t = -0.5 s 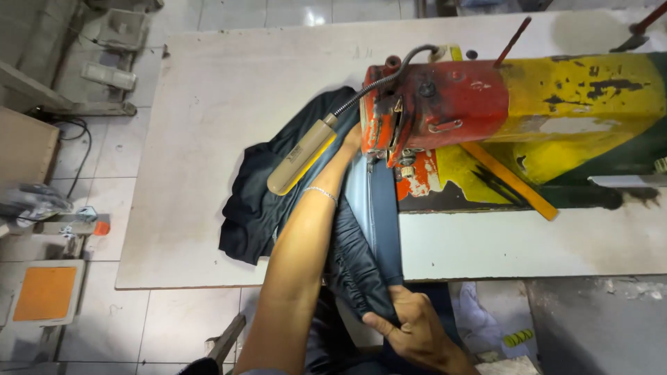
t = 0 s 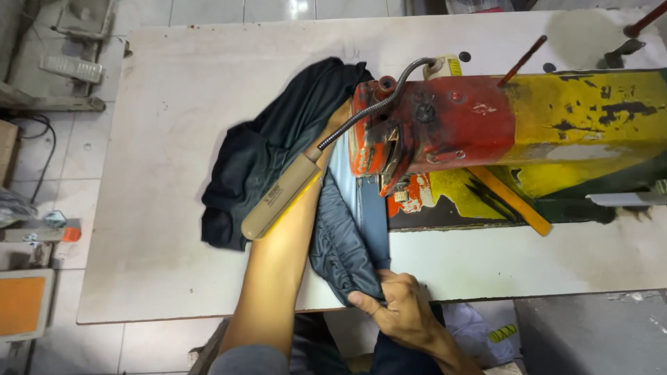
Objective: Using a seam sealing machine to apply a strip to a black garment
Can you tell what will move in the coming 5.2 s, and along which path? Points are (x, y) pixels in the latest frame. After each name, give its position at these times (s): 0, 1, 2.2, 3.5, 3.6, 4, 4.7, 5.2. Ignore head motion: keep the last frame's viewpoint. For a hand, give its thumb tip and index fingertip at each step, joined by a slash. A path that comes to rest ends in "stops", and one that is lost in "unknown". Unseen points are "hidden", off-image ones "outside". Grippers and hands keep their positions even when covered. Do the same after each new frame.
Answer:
black garment with light blue lining: (292, 177) (280, 248) (278, 207) (285, 195) (281, 216) (284, 236) (277, 222) (272, 227)
left hand: (359, 92)/(363, 79) (367, 230)/(354, 211) (368, 153)/(363, 126) (339, 179)/(332, 184) (337, 194)/(327, 197) (411, 306)/(396, 251) (275, 221)/(268, 198) (347, 261)/(351, 259)
right hand: (354, 295)/(388, 309) (349, 257)/(346, 255) (346, 355)/(360, 339) (373, 273)/(380, 261) (394, 279)/(384, 252) (484, 235)/(480, 225) (372, 236)/(377, 249) (375, 233)/(377, 244)

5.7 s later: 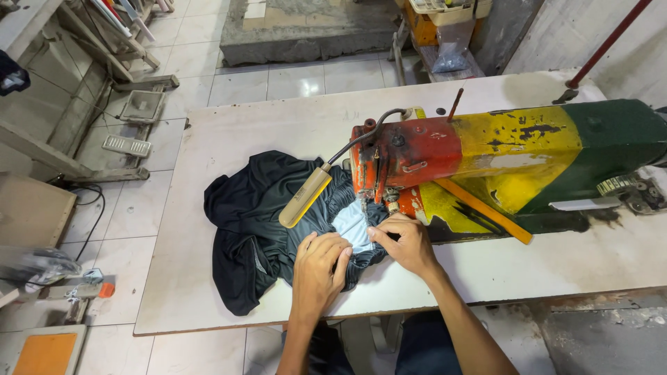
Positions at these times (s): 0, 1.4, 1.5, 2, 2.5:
left hand: (347, 250)/(351, 251) (347, 249)/(351, 250) (347, 249)/(351, 250) (341, 254)/(336, 254) (340, 252)/(325, 247)
right hand: (369, 231)/(371, 241) (368, 230)/(370, 240) (368, 230)/(370, 241) (369, 231)/(374, 245) (360, 252)/(371, 248)

